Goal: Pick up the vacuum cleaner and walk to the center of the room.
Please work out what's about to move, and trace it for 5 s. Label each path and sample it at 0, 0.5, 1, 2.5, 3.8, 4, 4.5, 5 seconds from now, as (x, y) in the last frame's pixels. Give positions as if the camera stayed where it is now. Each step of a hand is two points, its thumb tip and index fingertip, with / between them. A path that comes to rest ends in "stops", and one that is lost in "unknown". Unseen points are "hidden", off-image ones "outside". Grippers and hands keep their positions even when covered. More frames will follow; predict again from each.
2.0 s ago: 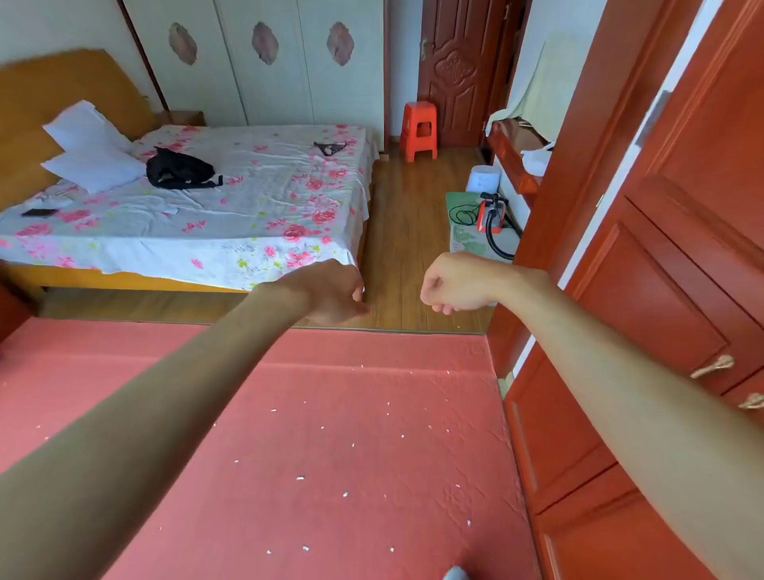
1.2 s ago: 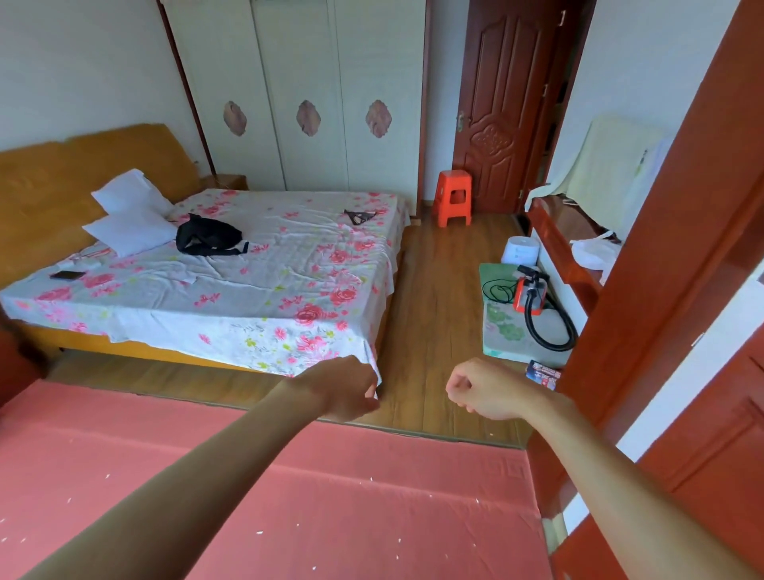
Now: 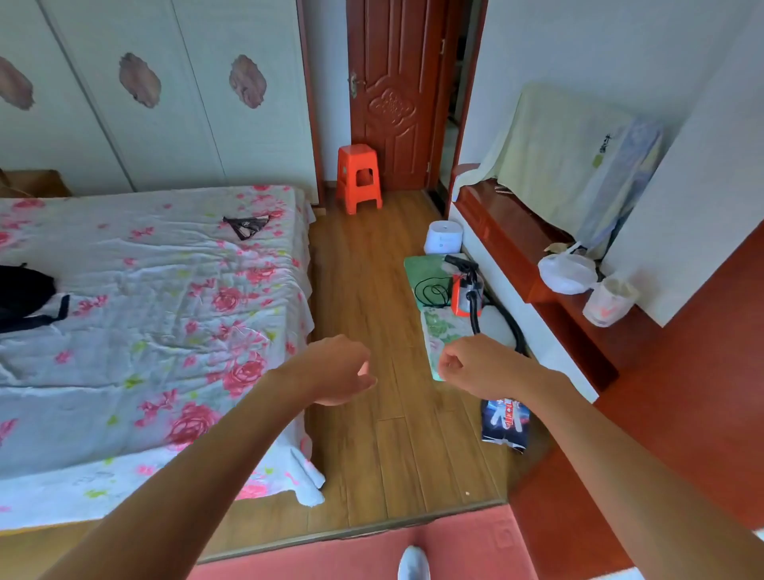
left hand: (377, 373)/(365, 371) (378, 248)/(371, 254) (361, 197)/(355, 202) (403, 166)/(398, 165) (417, 237)/(417, 238) (412, 251)/(412, 252) (411, 273)/(413, 274) (407, 279)/(408, 281)
right hand: (446, 363)/(455, 377) (428, 249)/(436, 256) (401, 201)/(408, 203) (423, 181)/(422, 187) (422, 248)/(419, 249) (419, 265)/(416, 266) (419, 299)/(427, 297) (415, 302)/(420, 300)

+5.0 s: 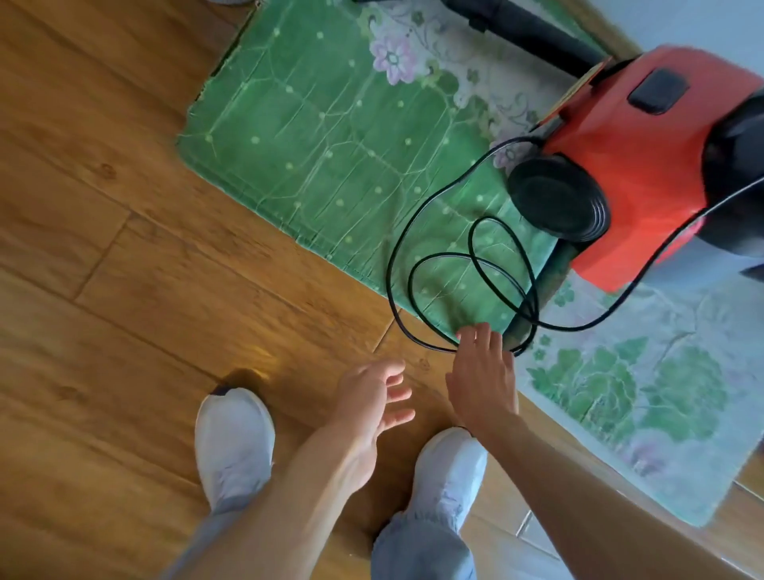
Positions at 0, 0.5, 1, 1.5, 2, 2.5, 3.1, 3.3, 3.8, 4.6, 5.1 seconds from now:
red and black vacuum cleaner: (657, 167) (657, 167) (657, 167) (657, 167) (657, 167) (657, 167) (657, 167) (657, 167) (657, 167) (503, 234) (436, 219)
black power cord with plug: (468, 281) (464, 278) (443, 291) (468, 315) (558, 347) (466, 414) (743, 390) (646, 356) (598, 298) (503, 219) (383, 213)
left hand: (400, 366)/(402, 363) (383, 384)/(391, 385) (411, 341)/(407, 349) (429, 297)/(454, 353) (505, 283)/(546, 324) (435, 288)/(462, 348) outside/(738, 272) (698, 171)/(734, 249) (663, 203)/(690, 229) outside/(716, 274) (580, 242)/(546, 247)
right hand: (461, 368)/(463, 336) (464, 385)/(465, 358) (409, 366)/(411, 364) (694, 247)/(670, 275) (733, 361)/(689, 374) outside outside outside/(665, 564) outside (720, 344)/(667, 329) (660, 349)/(598, 305)

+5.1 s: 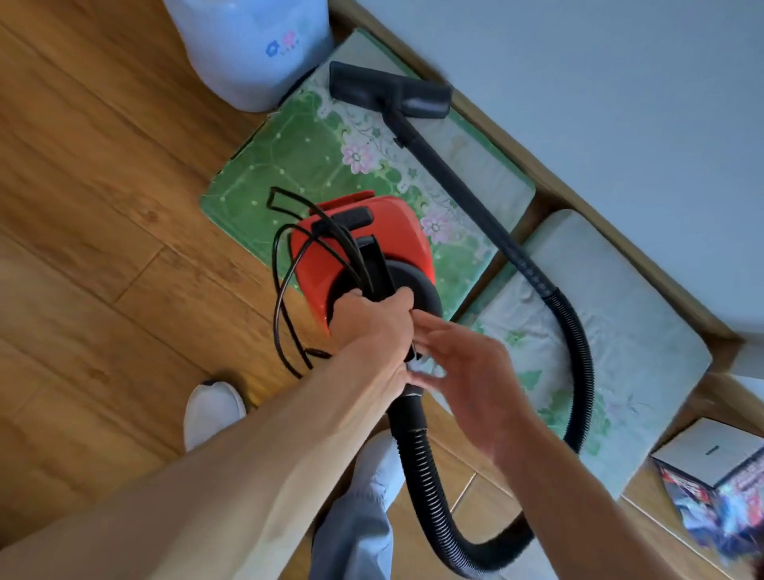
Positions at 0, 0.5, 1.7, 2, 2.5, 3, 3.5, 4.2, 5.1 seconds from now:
red and black vacuum cleaner: (366, 269) (389, 256) (388, 256) (366, 284) (273, 349) (114, 529) hidden hidden hidden
black power cord with plug: (304, 269) (339, 240) (323, 239) (289, 273) (59, 329) hidden hidden hidden hidden
black vacuum wand with hose and nozzle: (460, 194) (446, 188) (443, 221) (431, 235) hidden hidden hidden hidden hidden
left hand: (407, 291)/(395, 293) (449, 250)/(445, 269) (436, 259)/(424, 272) (382, 294)/(371, 304) (294, 398)/(282, 408) unknown
right hand: (429, 347)/(407, 324) (489, 257)/(487, 242) (469, 308)/(473, 290) (421, 338)/(426, 335) outside unknown

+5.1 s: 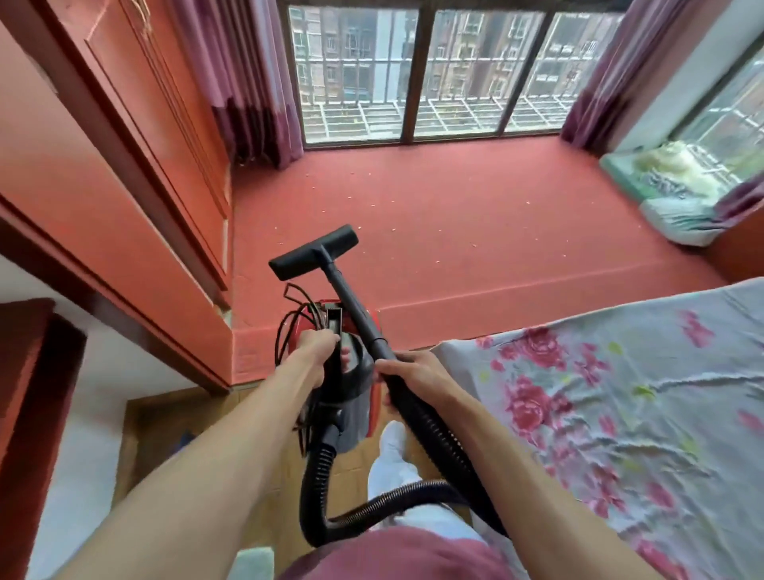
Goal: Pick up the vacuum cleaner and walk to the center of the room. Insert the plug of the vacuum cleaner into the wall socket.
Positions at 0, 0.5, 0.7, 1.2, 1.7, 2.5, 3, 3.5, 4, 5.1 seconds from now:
red and black vacuum cleaner: (341, 377) (325, 266) (341, 229) (384, 174) (447, 167) (573, 172) (628, 157) (664, 151) (637, 180) (590, 204)
black power cord with plug: (296, 325) (298, 197) (312, 158) (374, 104) (465, 100) (603, 108) (671, 102) (704, 100) (674, 144) (619, 160)
black vacuum wand with hose and nozzle: (352, 305) (337, 219) (350, 191) (414, 152) (486, 162) (610, 175) (657, 181) (661, 197) (652, 218) (597, 234)
left hand: (336, 344)/(346, 343) (320, 218)/(329, 216) (331, 176)/(343, 177) (388, 122)/(394, 126) (468, 116)/(473, 121) (608, 118)/(611, 124) (665, 116)/(670, 114) (696, 112)/(700, 112) (665, 150)/(667, 151) (620, 163)/(617, 164)
right hand: (374, 368)/(375, 375) (362, 215)/(363, 220) (369, 177)/(368, 183) (406, 116)/(405, 117) (491, 118)/(490, 116) (626, 115)/(624, 113) (691, 117)/(686, 117) (722, 134)/(720, 128) (688, 165)/(680, 160) (610, 162)/(605, 164)

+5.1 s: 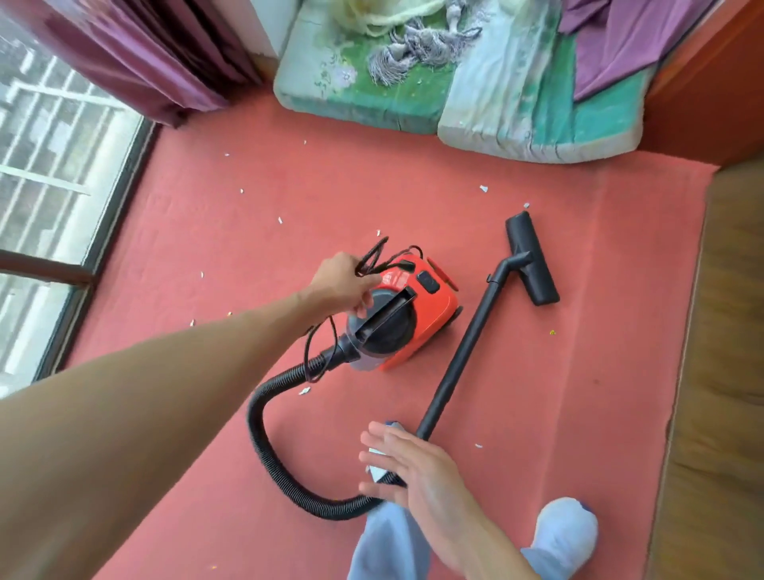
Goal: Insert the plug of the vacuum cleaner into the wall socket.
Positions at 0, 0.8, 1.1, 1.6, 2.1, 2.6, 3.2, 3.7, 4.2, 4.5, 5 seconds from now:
black power cord with plug: (358, 273) (277, 189) hidden hidden hidden hidden hidden hidden hidden hidden hidden
left hand: (373, 280)/(368, 291) (288, 268)/(307, 261) unknown
right hand: (381, 440)/(368, 432) (349, 263)/(285, 312) unknown

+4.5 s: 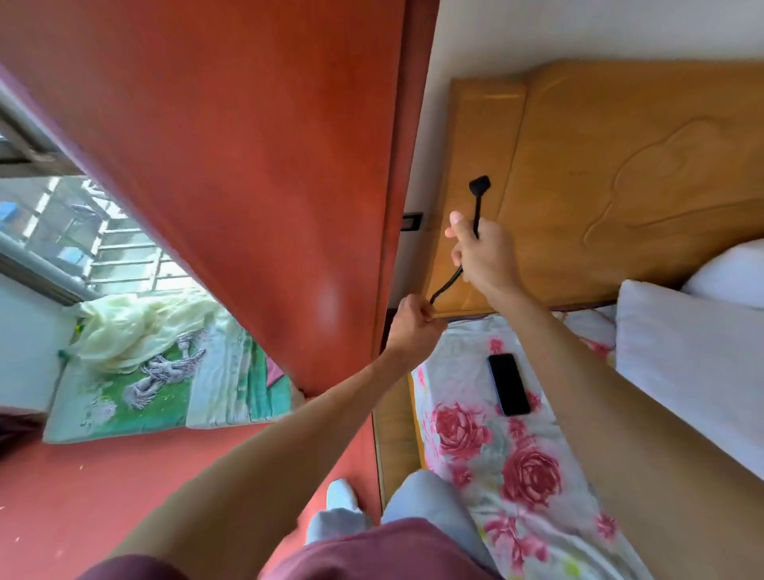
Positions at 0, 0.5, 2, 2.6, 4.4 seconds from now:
black power cord with plug: (460, 269) (432, 238) (389, 263) (396, 267) (395, 270)
left hand: (441, 322)/(433, 316) (427, 286)/(436, 299) (390, 274)/(392, 272) (391, 272)/(399, 274) (387, 273)/(401, 269)
right hand: (456, 210)/(446, 237) (430, 200)/(423, 216) (393, 239)/(384, 237) (392, 237)/(382, 237) (396, 227)/(388, 237)

